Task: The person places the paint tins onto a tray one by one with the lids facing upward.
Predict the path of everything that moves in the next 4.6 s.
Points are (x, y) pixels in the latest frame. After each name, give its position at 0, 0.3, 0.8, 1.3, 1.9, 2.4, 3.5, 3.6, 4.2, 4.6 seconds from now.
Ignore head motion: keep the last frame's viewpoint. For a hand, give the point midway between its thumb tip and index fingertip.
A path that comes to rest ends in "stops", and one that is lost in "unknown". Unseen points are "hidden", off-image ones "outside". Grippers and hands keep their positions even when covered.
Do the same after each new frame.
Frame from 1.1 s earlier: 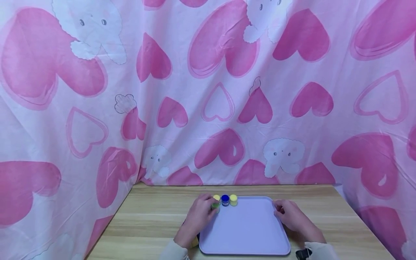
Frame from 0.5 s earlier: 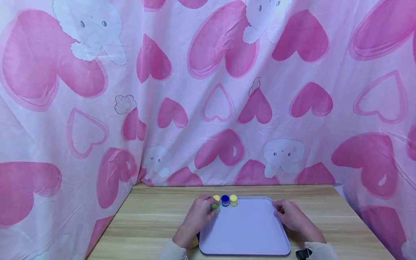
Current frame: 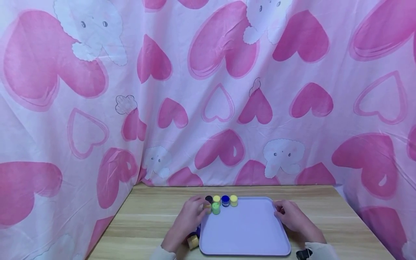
magenta paint tin: hidden hidden hidden (187, 223) (187, 221) (189, 219) (200, 205) (201, 204) (210, 204) (215, 203)
left hand: (209, 210) (202, 212) (194, 219) (191, 223) (191, 222) (192, 220) (202, 205) (204, 204) (213, 203) (216, 203)

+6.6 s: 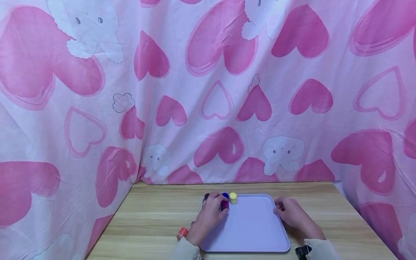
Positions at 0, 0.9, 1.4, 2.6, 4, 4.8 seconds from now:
dark blue paint tin: (196, 229) (196, 229) (195, 228) (196, 216) (225, 199) (233, 203)
left hand: (227, 207) (205, 211) (198, 223) (201, 220) (228, 199) (236, 203)

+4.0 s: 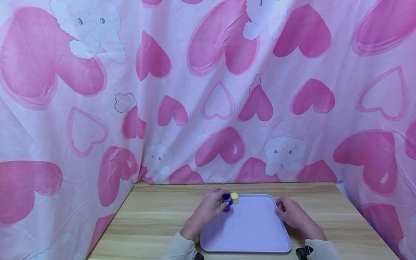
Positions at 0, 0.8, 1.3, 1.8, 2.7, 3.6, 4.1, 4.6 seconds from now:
dark blue paint tin: (226, 199) (234, 203) (235, 204) stops
left hand: (230, 199) (237, 203) (238, 205) (237, 207) (237, 208) (219, 211) (206, 215) (195, 224)

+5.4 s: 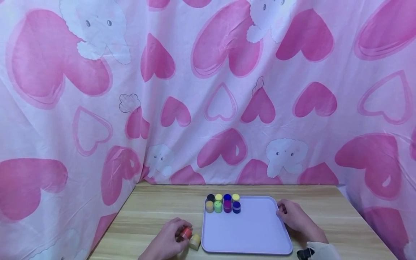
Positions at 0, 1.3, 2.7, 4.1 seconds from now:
red-orange paint tin: (187, 233) (198, 213) (209, 213) (209, 214)
left hand: (192, 238) (202, 215) (213, 215) (203, 219)

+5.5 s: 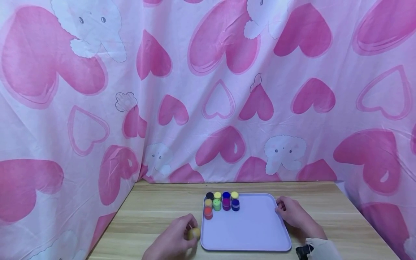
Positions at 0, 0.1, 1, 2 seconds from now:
golden ochre paint tin: (194, 234) (194, 233) (209, 210) (216, 210)
left hand: (198, 238) (198, 236) (214, 213) (219, 214)

